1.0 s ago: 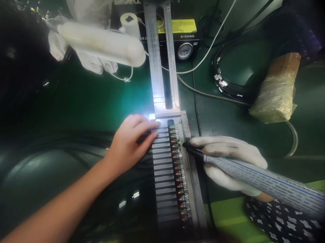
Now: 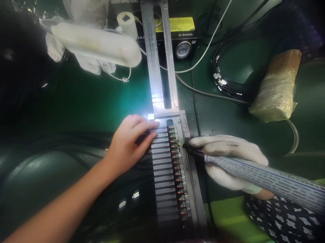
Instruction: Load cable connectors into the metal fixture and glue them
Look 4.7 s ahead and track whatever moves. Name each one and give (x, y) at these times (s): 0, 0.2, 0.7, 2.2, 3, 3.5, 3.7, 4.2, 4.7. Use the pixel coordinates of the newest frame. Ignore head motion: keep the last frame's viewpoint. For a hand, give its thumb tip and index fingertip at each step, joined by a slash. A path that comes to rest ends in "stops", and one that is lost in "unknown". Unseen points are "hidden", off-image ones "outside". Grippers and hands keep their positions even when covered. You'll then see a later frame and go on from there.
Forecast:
glue dispenser pen with printed tube: (264, 178) (264, 177) (273, 186) (270, 188) (275, 199) (281, 204) (281, 202) (293, 223) (284, 216)
right hand: (202, 164)/(202, 156) (201, 163)/(203, 154) (205, 169)/(207, 159) (205, 170)/(207, 161) (206, 177)/(207, 170) (210, 177)/(209, 172) (208, 176)/(207, 170) (215, 186)/(215, 180) (209, 186)/(208, 179)

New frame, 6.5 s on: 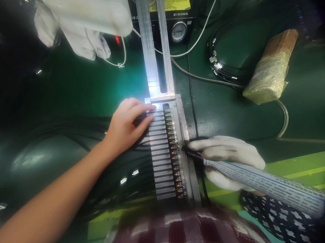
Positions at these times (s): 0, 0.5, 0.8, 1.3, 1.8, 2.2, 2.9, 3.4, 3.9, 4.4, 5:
glue dispenser pen with printed tube: (264, 182) (262, 180) (258, 177) (264, 188) (265, 189) (265, 190) (273, 201) (267, 197) (271, 200) (271, 201) (279, 207)
right hand: (202, 166)/(201, 161) (201, 164)/(201, 159) (201, 164)/(203, 158) (202, 168)/(202, 165) (204, 169)/(204, 166) (204, 172)/(204, 168) (206, 177)/(207, 173) (204, 177)/(205, 173) (206, 178)/(206, 174) (207, 176)/(207, 174) (209, 180)/(209, 177)

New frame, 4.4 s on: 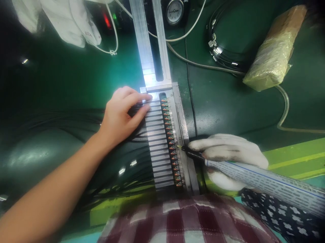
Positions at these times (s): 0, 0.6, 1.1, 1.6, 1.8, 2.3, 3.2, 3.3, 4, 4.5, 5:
glue dispenser pen with printed tube: (267, 183) (275, 188) (269, 191) (272, 193) (271, 193) (270, 191) (274, 202) (275, 203) (275, 204) (275, 201) (278, 214)
right hand: (203, 163)/(203, 161) (206, 166)/(205, 163) (202, 169)/(204, 167) (206, 173)/(204, 170) (206, 173)/(205, 170) (205, 171)/(204, 167) (206, 180)/(206, 176) (206, 181)/(206, 177) (207, 178)/(206, 176) (206, 177)/(207, 175) (209, 185)/(208, 182)

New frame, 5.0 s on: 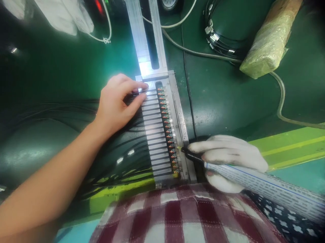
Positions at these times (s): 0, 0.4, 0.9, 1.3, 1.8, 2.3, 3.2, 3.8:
glue dispenser pen with printed tube: (269, 186) (268, 184) (268, 185) (268, 184) (269, 184) (271, 198) (274, 200) (270, 196)
right hand: (204, 167)/(203, 164) (203, 168)/(203, 163) (204, 169)/(204, 166) (203, 168)/(203, 165) (205, 166)/(205, 163) (206, 177)/(205, 173) (209, 176)/(206, 175) (208, 172)/(204, 170)

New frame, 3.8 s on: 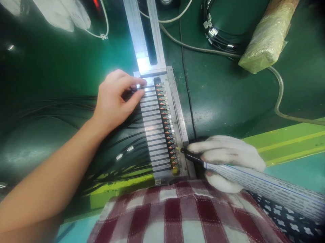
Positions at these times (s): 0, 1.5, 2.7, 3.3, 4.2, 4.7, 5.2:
glue dispenser pen with printed tube: (267, 187) (273, 201) (275, 207) (277, 208) (285, 218) (278, 215) (280, 218)
right hand: (205, 166)/(202, 164) (208, 178)/(206, 176) (209, 184)/(207, 180) (212, 183)/(208, 181) (219, 183)/(215, 187) (214, 187)/(209, 186) (214, 189)/(210, 190)

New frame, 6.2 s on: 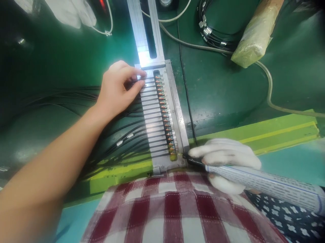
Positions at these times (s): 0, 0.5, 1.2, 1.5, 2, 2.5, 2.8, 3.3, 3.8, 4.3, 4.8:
glue dispenser pen with printed tube: (265, 184) (265, 185) (265, 185) (265, 184) (264, 181) (289, 175) (324, 87) outside outside outside hidden
tape-wrapped cardboard holder: (258, 29) (258, 29) (258, 29) (258, 29) (258, 29) (258, 29) (258, 29) (268, 14) (182, 40) (169, 76) hidden
left hand: (147, 84)/(146, 77) (148, 83)/(146, 78) (144, 82)/(145, 75) (146, 82)/(144, 75) (147, 81)/(145, 75) (142, 81)/(145, 78) (137, 81)/(140, 79) (260, 54)/(255, 12) (138, 71)/(155, 5) (120, 111)/(130, 60) unknown
right hand: (209, 170)/(205, 170) (209, 171)/(205, 169) (210, 172)/(205, 171) (209, 172)/(205, 170) (208, 170)/(204, 167) (219, 167)/(215, 159) (318, 75)/(261, 82) outside unknown

